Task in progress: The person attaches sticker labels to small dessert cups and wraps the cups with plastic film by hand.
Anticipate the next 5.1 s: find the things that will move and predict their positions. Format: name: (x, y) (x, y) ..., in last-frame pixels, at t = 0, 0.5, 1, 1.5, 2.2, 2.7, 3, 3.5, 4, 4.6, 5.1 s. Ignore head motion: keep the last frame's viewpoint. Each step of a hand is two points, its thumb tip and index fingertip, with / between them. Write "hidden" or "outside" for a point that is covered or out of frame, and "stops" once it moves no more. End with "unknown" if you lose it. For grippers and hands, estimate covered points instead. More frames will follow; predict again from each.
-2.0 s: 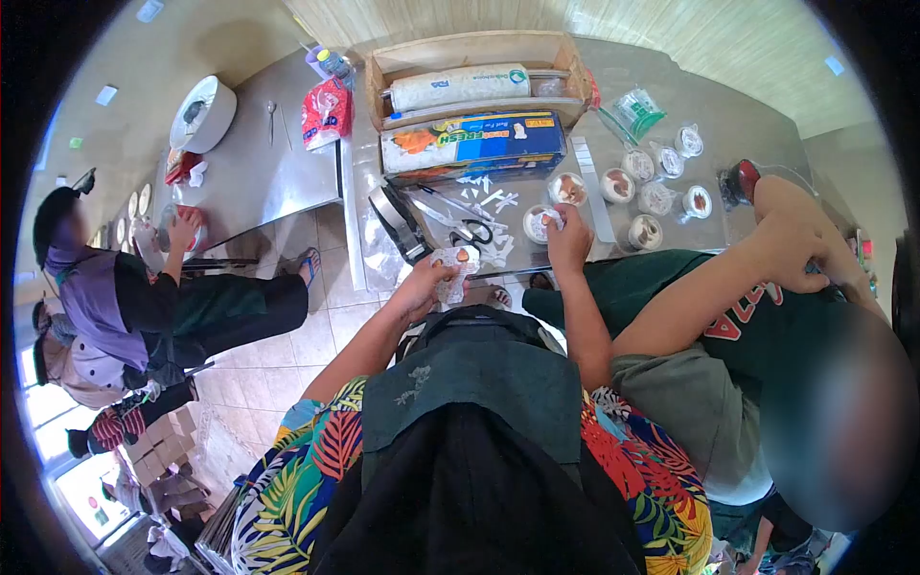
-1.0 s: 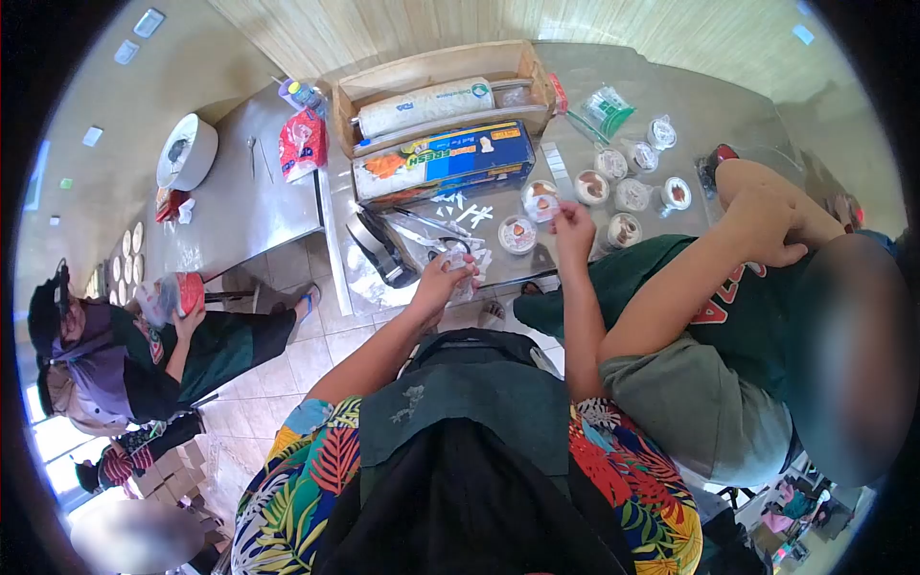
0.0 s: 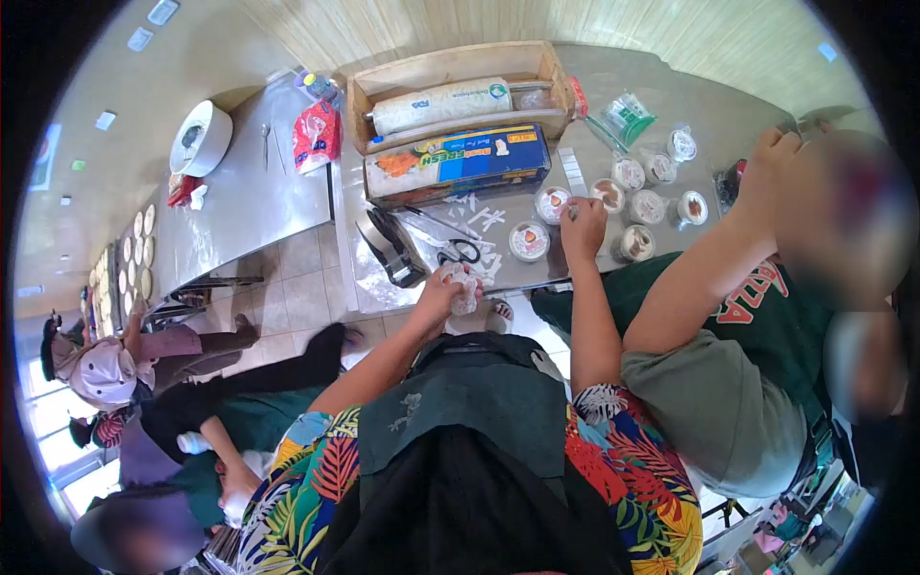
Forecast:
stack of round sticker labels: (461, 282) (487, 258) (513, 274) (460, 291) (472, 268) (531, 264) (548, 268) (528, 265) (506, 276) (518, 268) (508, 272)
left hand: (466, 289)/(470, 271) (493, 254)/(494, 243) (519, 287)/(518, 257) (460, 292)/(468, 280) (481, 274)/(485, 266) (544, 264)/(541, 263) (561, 266)/(558, 266) (531, 261)/(535, 265) (510, 274)/(516, 278) (514, 265)/(525, 265) (505, 269)/(511, 269)
right hand: (567, 208)/(572, 203) (504, 260)/(504, 252) (585, 236)/(584, 227) (619, 179)/(623, 175) (567, 218)/(570, 217) (542, 276)/(549, 264) (570, 269)/(570, 266) (657, 245)/(656, 239) (651, 243)/(655, 239) (642, 244)/(645, 241) (637, 245)/(638, 240)

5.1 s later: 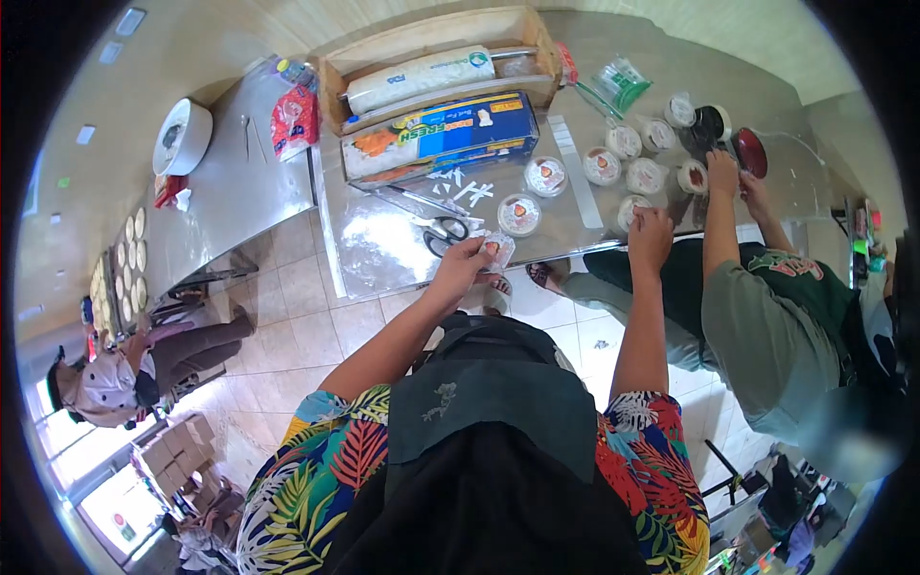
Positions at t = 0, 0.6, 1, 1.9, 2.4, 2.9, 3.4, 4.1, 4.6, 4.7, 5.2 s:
stack of round sticker labels: (496, 250) (360, 214) (330, 192) hidden hidden hidden hidden hidden hidden hidden hidden
small lidded dessert cup: (632, 213) (632, 213) (632, 213) (633, 208) (687, 190) (461, 124) stops
left hand: (493, 246)/(500, 247) (356, 211)/(351, 204) (324, 187)/(321, 190) (334, 148)/(318, 147) (316, 165)/(302, 160) (312, 188)/(295, 179) (316, 234)/(297, 229) (332, 249)/(313, 241) (343, 246)/(323, 237) (348, 250)/(328, 241) (397, 251)/(379, 240)
right hand: (637, 217)/(637, 211) (634, 219)/(637, 212) (634, 217)/(637, 211) (620, 195)/(638, 212) (660, 224)/(676, 198) (563, 273)/(566, 262) (561, 312)/(563, 300) (582, 329)/(583, 319) (583, 331)/(584, 321) (582, 331)/(584, 322) (543, 343)/(541, 334)

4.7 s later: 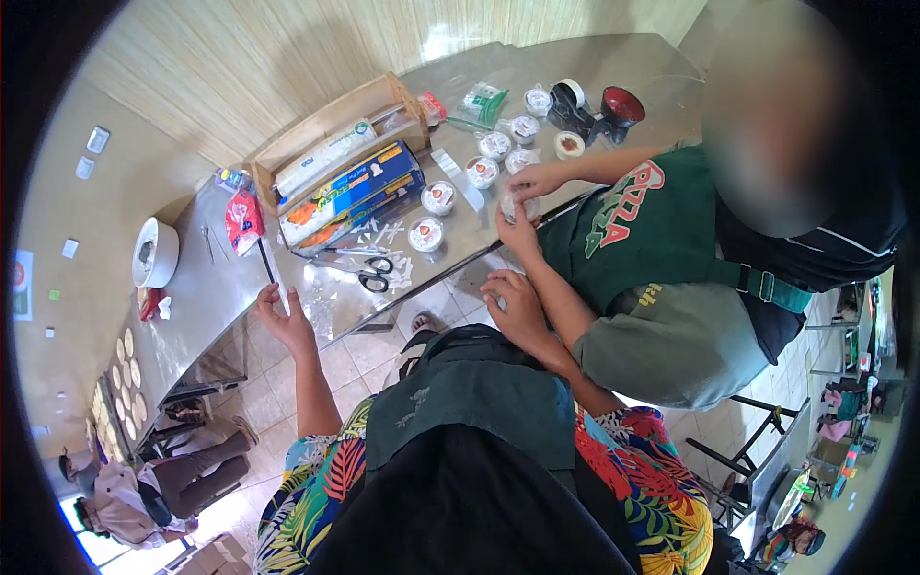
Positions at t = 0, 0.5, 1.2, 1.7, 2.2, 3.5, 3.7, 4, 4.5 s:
left hand: (291, 290)/(276, 286) (326, 282)/(311, 276) (346, 265)/(331, 254) (321, 220)/(305, 206) (269, 242)/(262, 236) (273, 256)/(270, 258) (276, 264)/(271, 264) (275, 263)/(272, 265) (305, 238)/(300, 233)
right hand: (491, 298)/(489, 291) (465, 323)/(460, 316) (449, 304)/(443, 294) (389, 232)/(383, 221) (361, 255)/(361, 253) (361, 270)/(359, 268) (363, 278)/(365, 275) (374, 287)/(374, 285) (382, 281)/(379, 279)

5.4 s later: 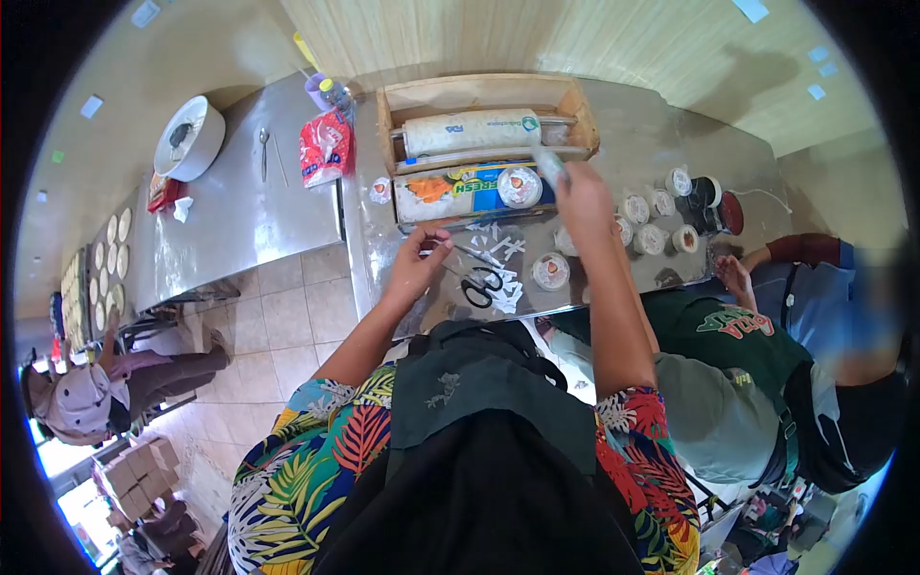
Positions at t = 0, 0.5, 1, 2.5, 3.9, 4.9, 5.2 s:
clear and green plastic bag: (549, 167) (551, 211) (493, 246) (440, 275) (443, 264) stops
left hand: (450, 246)/(446, 240) (490, 258)/(492, 242) (470, 255)/(447, 235) (450, 289)/(439, 266) (483, 254)/(477, 216) (526, 224)/(504, 181) (524, 223)/(504, 177)
right hand: (553, 181)/(565, 170) (549, 236)/(552, 234) (481, 274)/(490, 274) (451, 269)/(454, 263) (530, 183)/(525, 177) stops

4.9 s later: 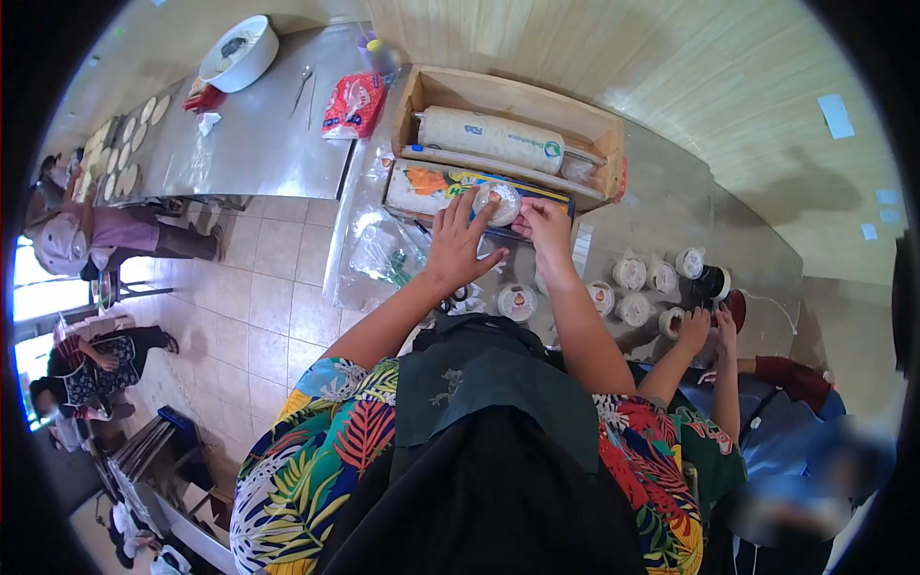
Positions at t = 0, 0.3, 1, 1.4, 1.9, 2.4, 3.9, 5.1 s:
sheet of clear plastic film: hidden hidden hidden (494, 162) (514, 152) (512, 147) (508, 207) (521, 217)
left hand: (502, 251)/(494, 201) (500, 250)/(494, 197) (439, 159)/(433, 135) (450, 159)/(449, 141) (497, 159)/(487, 145) (472, 137)/(468, 134) (441, 220)/(439, 211) (535, 212)/(527, 173)
right hand: (525, 204)/(519, 201) (525, 205)/(522, 201) (559, 165)/(557, 166) (531, 157)/(530, 163) (542, 142)/(540, 147) (552, 137)/(551, 143) (577, 236)/(570, 244) (531, 262)/(528, 267)

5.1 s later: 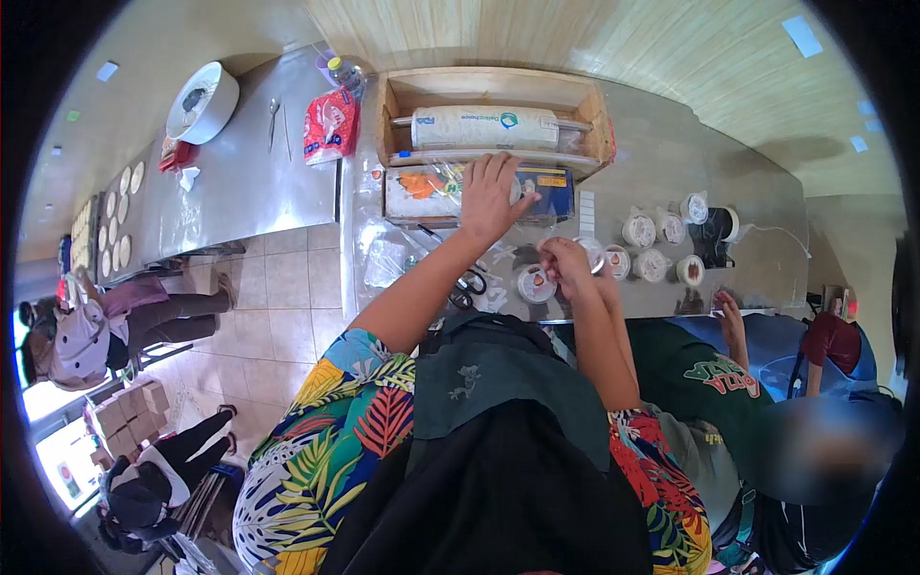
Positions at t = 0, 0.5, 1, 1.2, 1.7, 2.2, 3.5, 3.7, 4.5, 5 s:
small lidded dessert cup: (505, 190) (506, 188) (497, 188) (490, 187) (482, 181) (479, 191) (488, 228) (484, 235) (488, 238) (488, 255)
sheet of clear plastic film: (523, 201) (523, 197) (491, 171) (484, 169) (480, 162) (487, 171) (468, 188) (462, 191) (479, 205) (485, 246)
left hand: (536, 194)/(520, 158) (524, 199)/(516, 170) (516, 202)/(482, 155) (500, 199)/(457, 160) (495, 191)/(451, 147) (491, 209)/(471, 161) (495, 248)/(476, 197) (490, 255)/(471, 206) (495, 258)/(475, 211) (500, 273)/(478, 223)
right hand: (543, 242)/(541, 248) (552, 233)/(544, 237) (527, 201)/(522, 189) (520, 202)/(512, 185) (512, 208)/(499, 189) (575, 197)/(568, 189) (452, 101)/(453, 100) (412, 135)/(413, 134) (512, 154)/(513, 153) (481, 246)/(467, 212)

